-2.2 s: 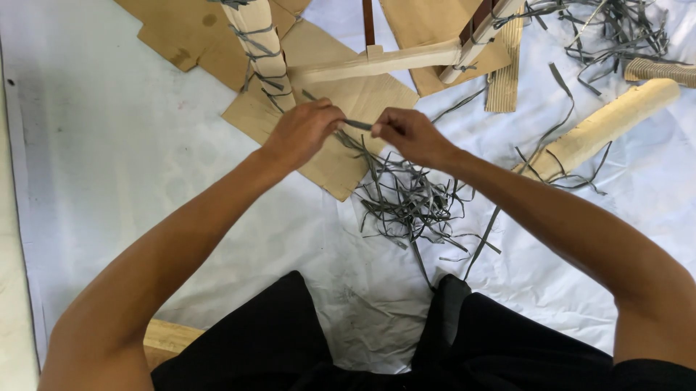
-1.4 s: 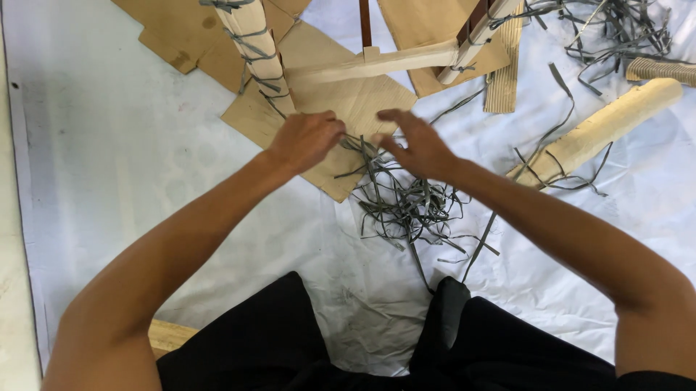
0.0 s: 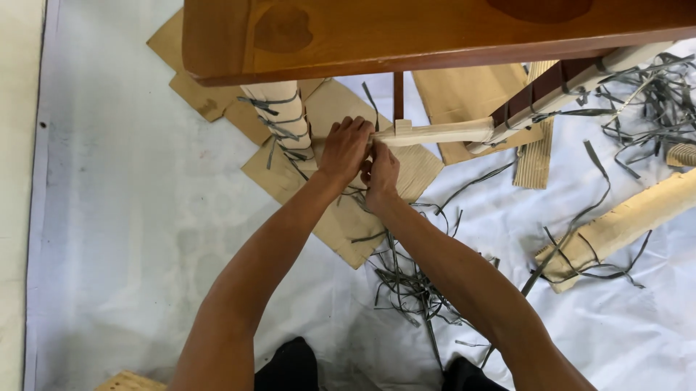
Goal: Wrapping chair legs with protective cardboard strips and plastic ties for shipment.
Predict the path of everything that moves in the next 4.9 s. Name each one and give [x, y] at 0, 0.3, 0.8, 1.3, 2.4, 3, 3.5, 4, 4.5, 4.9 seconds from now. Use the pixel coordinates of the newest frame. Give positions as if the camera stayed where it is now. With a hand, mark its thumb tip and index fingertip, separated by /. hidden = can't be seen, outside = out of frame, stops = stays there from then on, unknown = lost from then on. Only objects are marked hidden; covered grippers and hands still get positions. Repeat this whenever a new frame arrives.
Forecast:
gray plastic tie: [375, 122] [374, 126] [376, 122] [369, 140] [363, 133] [360, 138] [360, 133] [362, 127] [365, 131] [364, 132]
left hand: [366, 145]/[368, 133] [372, 133]/[364, 131] [377, 122]/[372, 123] [371, 136]/[367, 130] [360, 122]/[358, 123] [358, 121]/[351, 121] [352, 111]/[348, 114] [364, 130]/[356, 132] [365, 139]/[359, 139] [359, 142]/[352, 142]
right hand: [377, 141]/[366, 146] [376, 136]/[367, 143] [376, 144]/[366, 148] [375, 147]/[373, 150] [365, 90]/[366, 96] [357, 155]/[360, 146] [361, 164]/[362, 163] [366, 151]/[361, 137] [374, 134]/[363, 127] [366, 131]/[361, 129]

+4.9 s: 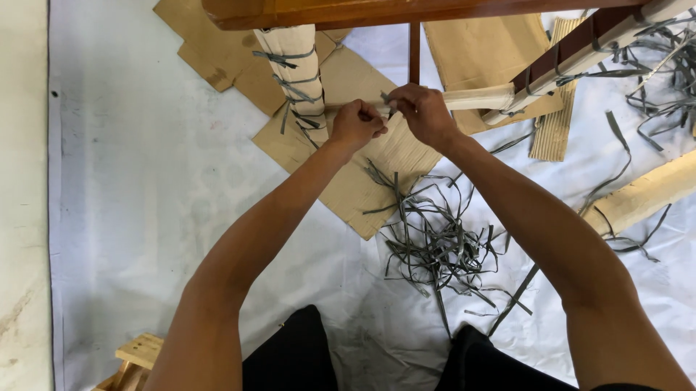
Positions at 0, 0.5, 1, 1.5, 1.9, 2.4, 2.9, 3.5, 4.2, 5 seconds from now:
gray plastic tie: [390, 105] [393, 108] [397, 106] [395, 108] [395, 111] [396, 104] [398, 105] [395, 113] [405, 111] [406, 114]
left hand: [384, 117]/[376, 117] [384, 133]/[382, 142] [381, 131]/[376, 143] [389, 109]/[386, 122] [394, 100]/[391, 110] [396, 110]/[388, 92] [392, 118]/[389, 117] [393, 126]/[389, 121] [398, 117]/[406, 102] [401, 138]/[401, 133]
right hand: [394, 103]/[389, 101] [395, 99]/[390, 100] [403, 99]/[397, 102] [402, 108]/[397, 104] [394, 117]/[393, 115] [400, 108]/[397, 116] [401, 108]/[396, 119] [399, 118]/[402, 120] [412, 113]/[411, 110] [410, 91]/[416, 91]

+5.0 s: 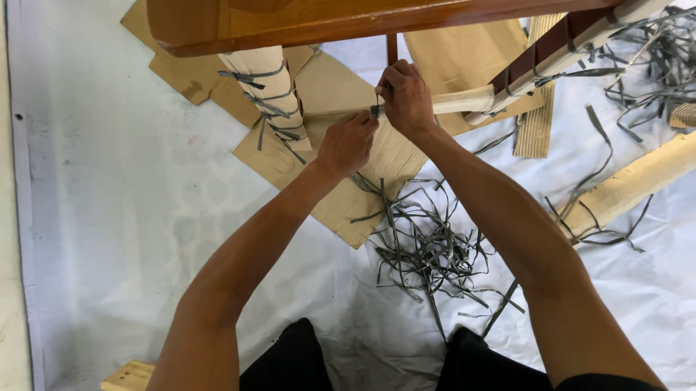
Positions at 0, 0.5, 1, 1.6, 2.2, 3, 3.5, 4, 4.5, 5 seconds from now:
gray plastic tie: [375, 111] [371, 112] [375, 105] [384, 109] [386, 111] [393, 107] [383, 107] [378, 105] stops
left hand: [372, 136]/[372, 131] [370, 135]/[368, 132] [373, 105]/[371, 102] [376, 114]/[377, 113] [377, 112]/[381, 107] [386, 105]/[383, 106] [383, 93]/[377, 89] [373, 88]/[370, 85] stops
right hand: [378, 87]/[384, 87] [375, 130]/[372, 120] [376, 127]/[375, 122] [385, 120]/[384, 109] [392, 113]/[390, 110] [391, 113]/[390, 110] [388, 114]/[386, 114] [383, 121]/[382, 123] [380, 114]/[368, 121] [382, 112]/[372, 118]

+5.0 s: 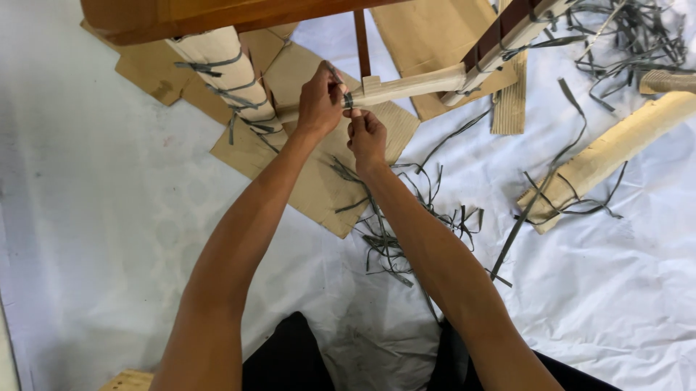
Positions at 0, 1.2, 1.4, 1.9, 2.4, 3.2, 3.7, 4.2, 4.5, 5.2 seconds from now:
left hand: [341, 84]/[337, 79] [336, 104]/[336, 103] [332, 107]/[333, 103] [336, 107]/[335, 100] [336, 110]/[335, 95] [341, 105]/[338, 106] [341, 104]/[339, 104] [340, 104]/[338, 106] [341, 104]/[338, 104] [356, 92]/[346, 91]
right hand: [355, 108]/[346, 115] [357, 118]/[357, 119] [358, 118]/[357, 120] [360, 120]/[358, 122] [360, 119]/[356, 123] [359, 121]/[356, 126] [360, 120]/[355, 126] [357, 119]/[356, 125] [356, 116]/[355, 126] [352, 117]/[342, 124]

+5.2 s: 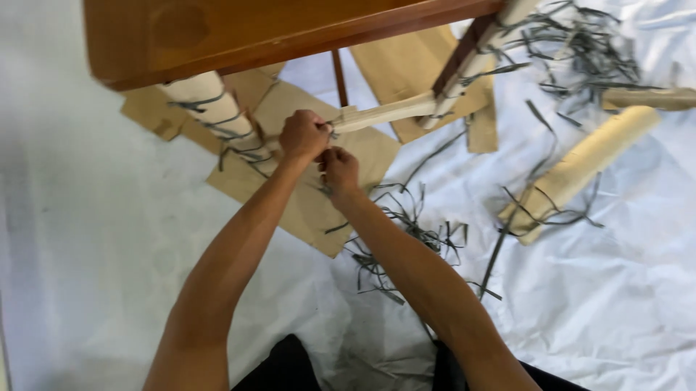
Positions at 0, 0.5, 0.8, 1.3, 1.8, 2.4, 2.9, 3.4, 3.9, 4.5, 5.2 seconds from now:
gray plastic tie: [331, 130] [326, 132] [329, 135] [327, 137] [325, 134] [324, 136] [319, 142] [317, 146] [316, 149] [323, 148] [328, 149]
left hand: [330, 125]/[321, 125] [327, 129]/[323, 129] [329, 132]/[323, 130] [327, 132]/[322, 132] [329, 132]/[322, 133] [326, 128]/[322, 131] [324, 136]/[322, 132] [324, 135]/[321, 132] [327, 138]/[320, 137] [323, 136]/[317, 134] [331, 142]/[332, 133]
right hand: [329, 148]/[319, 156] [335, 144]/[331, 147] [330, 146]/[336, 132] [338, 141]/[337, 136] [336, 132]/[336, 127] [328, 141]/[329, 130] [331, 132]/[332, 130] [330, 134]/[331, 133] [332, 136]/[331, 133] [340, 139]/[341, 138] [340, 145]/[342, 145]

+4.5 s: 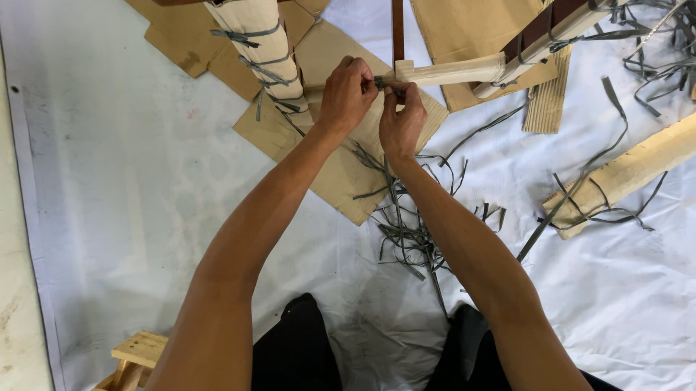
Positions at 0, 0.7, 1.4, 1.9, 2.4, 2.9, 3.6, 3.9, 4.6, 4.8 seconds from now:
gray plastic tie: [381, 83] [388, 83] [412, 85] stops
gray plastic tie: hidden hidden hidden hidden hidden hidden [392, 199] [406, 166] [401, 123] [407, 126]
left hand: [370, 83]/[365, 79] [379, 90]/[382, 80] [389, 112]/[391, 96] unknown
right hand: [389, 88]/[391, 87] [389, 94]/[391, 95] [449, 105]/[459, 94] [478, 192]/[482, 180] [474, 205]/[477, 197] [488, 175]/[493, 171] [406, 200]/[410, 197] [402, 174]/[403, 178] [428, 157]/[424, 165] [454, 170]/[458, 173]

